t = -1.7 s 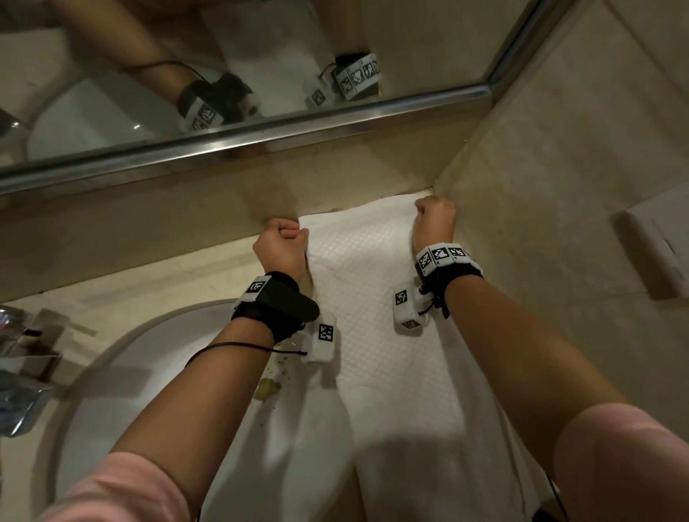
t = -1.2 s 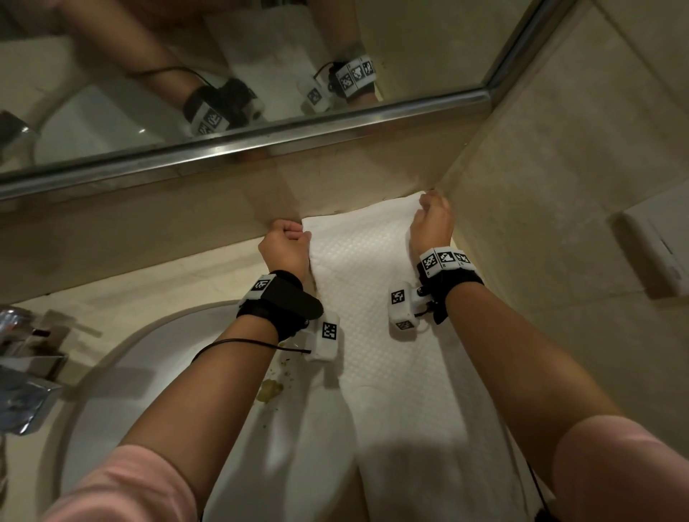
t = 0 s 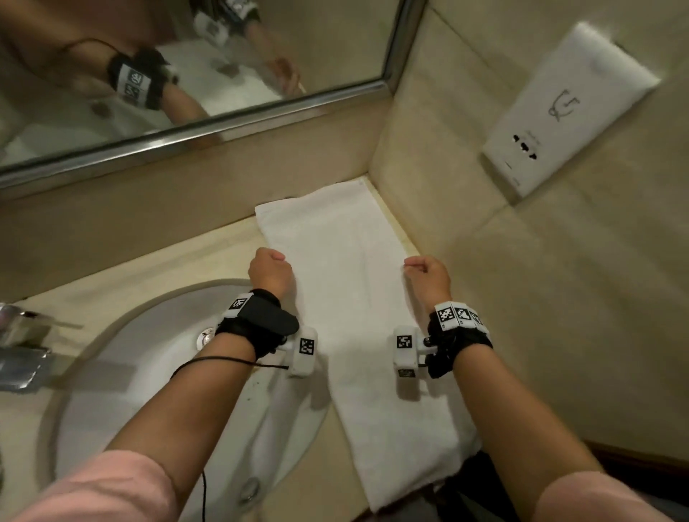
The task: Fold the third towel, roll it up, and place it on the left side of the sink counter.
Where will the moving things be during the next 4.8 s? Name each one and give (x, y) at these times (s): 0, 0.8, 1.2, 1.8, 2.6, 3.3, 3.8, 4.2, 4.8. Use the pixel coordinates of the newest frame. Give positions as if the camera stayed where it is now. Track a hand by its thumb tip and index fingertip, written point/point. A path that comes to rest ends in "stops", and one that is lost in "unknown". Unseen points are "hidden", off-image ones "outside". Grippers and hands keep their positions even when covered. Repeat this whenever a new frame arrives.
white textured towel: (353, 317) (372, 341) (377, 345) (376, 344) (391, 360) (396, 362) (394, 362) (396, 373) (389, 370)
left hand: (276, 265)/(283, 258) (329, 390)/(330, 394) (337, 395)/(339, 405) (339, 385)/(323, 392) (367, 450)/(359, 463) (367, 455)/(353, 461) (390, 479)/(378, 497) (396, 486)/(373, 485) outside/(394, 498)
right hand: (409, 269)/(402, 263) (452, 357)/(460, 353) (462, 360)/(463, 373) (463, 364)/(467, 368) (472, 410)/(475, 406) (482, 408)/(474, 420) (483, 416)/(475, 419) (484, 418)/(486, 418) (472, 449)/(479, 454)

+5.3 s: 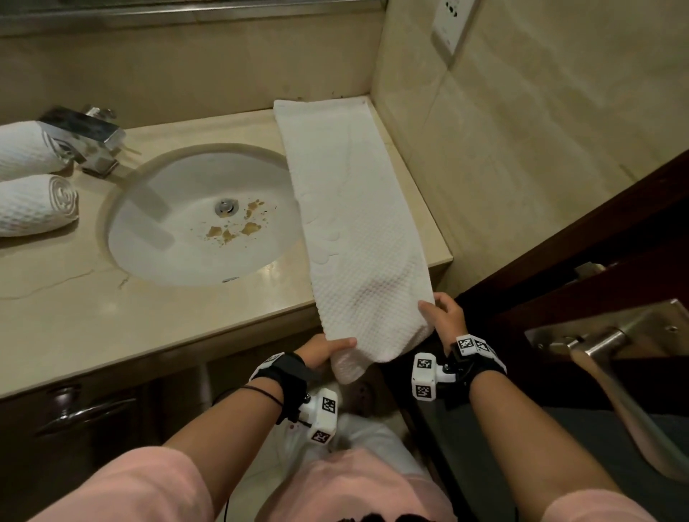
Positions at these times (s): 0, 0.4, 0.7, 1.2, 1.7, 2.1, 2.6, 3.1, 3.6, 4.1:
white textured towel: (351, 226) (354, 238) (355, 249) (359, 259) (372, 273) (382, 279) (379, 271) (378, 271) (376, 274) (377, 281)
left hand: (355, 342)/(354, 336) (352, 331)/(359, 337) (350, 329)/(359, 338) (363, 354)/(364, 349) (360, 379)/(367, 379) (370, 402)/(368, 398) (334, 389)/(336, 395) (343, 397)/(340, 404) (330, 397)/(328, 406) (340, 424)/(337, 420)
right hand: (420, 305)/(421, 306) (420, 313)/(420, 312) (424, 325)/(424, 322) (429, 344)/(430, 335) (440, 360)/(438, 363) (453, 370)/(454, 376) (449, 360)/(455, 381) (454, 370)/(454, 379) (459, 377)/(468, 378) (465, 381)/(461, 380)

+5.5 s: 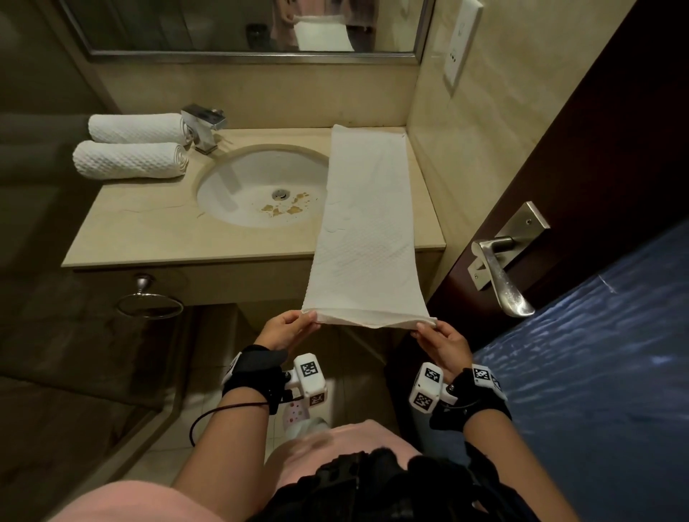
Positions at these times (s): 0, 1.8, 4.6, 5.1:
left hand: (313, 313)/(317, 314) (310, 302)/(317, 297) (334, 296)/(340, 295) (337, 300)/(345, 300)
right hand: (420, 325)/(420, 318) (404, 327)/(402, 327) unknown

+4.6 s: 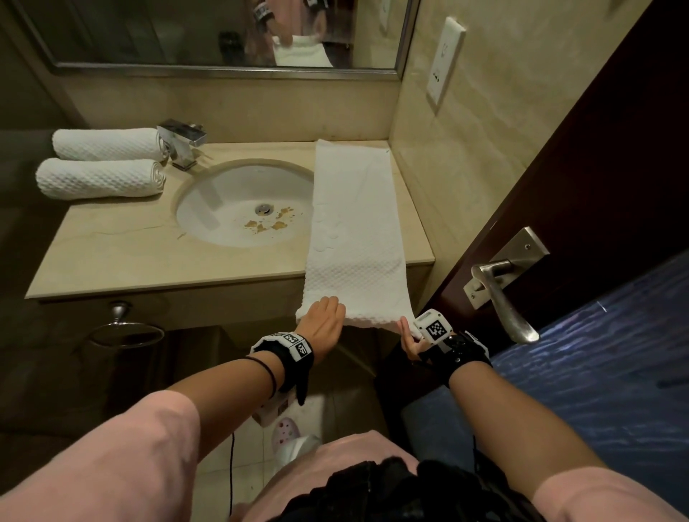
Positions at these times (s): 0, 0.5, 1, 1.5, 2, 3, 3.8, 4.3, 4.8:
left hand: (329, 320)/(336, 318) (332, 323)/(340, 321) (344, 336)/(339, 325) (349, 323)/(337, 316) (341, 322)/(349, 312) (344, 319)/(350, 308) (354, 317)/(356, 310) (345, 329)/(350, 319) (347, 328)/(349, 308)

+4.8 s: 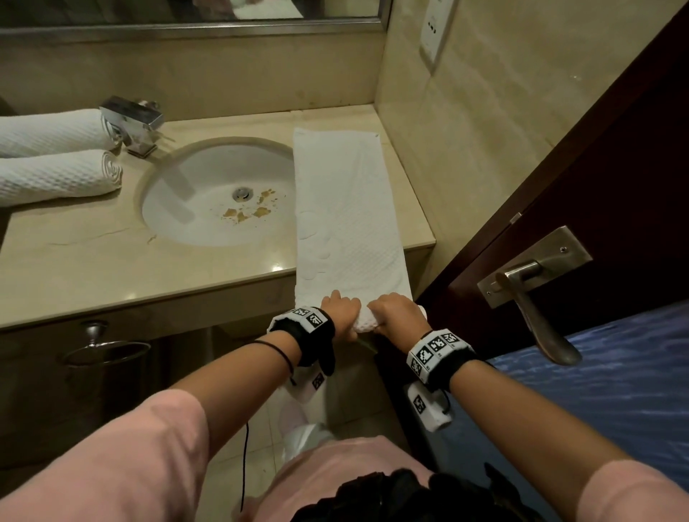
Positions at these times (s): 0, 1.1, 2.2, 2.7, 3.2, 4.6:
white textured towel: (347, 231) (345, 232) (342, 232) (339, 229) (339, 226) (342, 216)
left hand: (350, 331)/(350, 308) (340, 314)/(349, 301) (340, 313)/(344, 291) (341, 302)/(341, 280) (336, 290)/(342, 277) (341, 285)/(337, 260)
right hand: (369, 326)/(377, 316) (373, 323)/(368, 301) (366, 312)/(366, 296) (368, 315)/(364, 284) (366, 304)/(366, 277) (371, 279)/(361, 259)

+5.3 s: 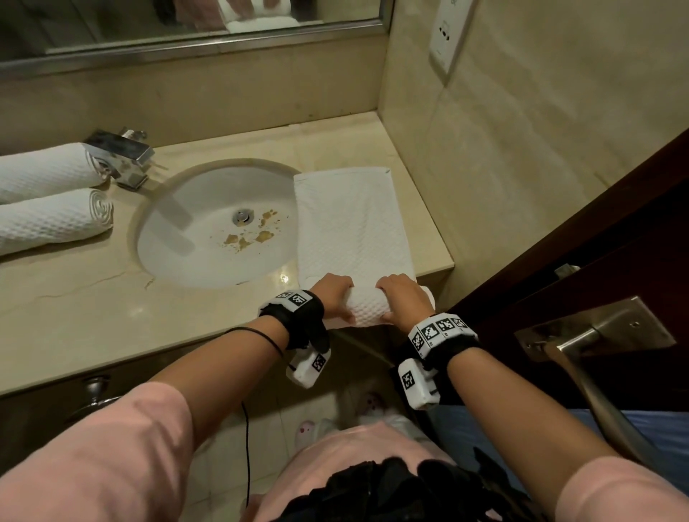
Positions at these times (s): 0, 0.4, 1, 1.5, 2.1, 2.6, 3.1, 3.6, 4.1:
left hand: (355, 317)/(350, 288) (347, 314)/(350, 291) (355, 318)/(349, 293) (351, 314)/(348, 291) (343, 313)/(346, 294) (350, 316)/(344, 291) (350, 311)/(340, 281) (338, 300)/(337, 278) (331, 304)/(334, 285)
right hand: (381, 314)/(378, 289) (382, 314)/(377, 290) (375, 302)/(377, 292) (377, 313)/(372, 281) (381, 304)/(376, 289) (371, 306)/(367, 272) (371, 299)/(363, 276) (373, 298)/(356, 259) (370, 272)/(363, 265)

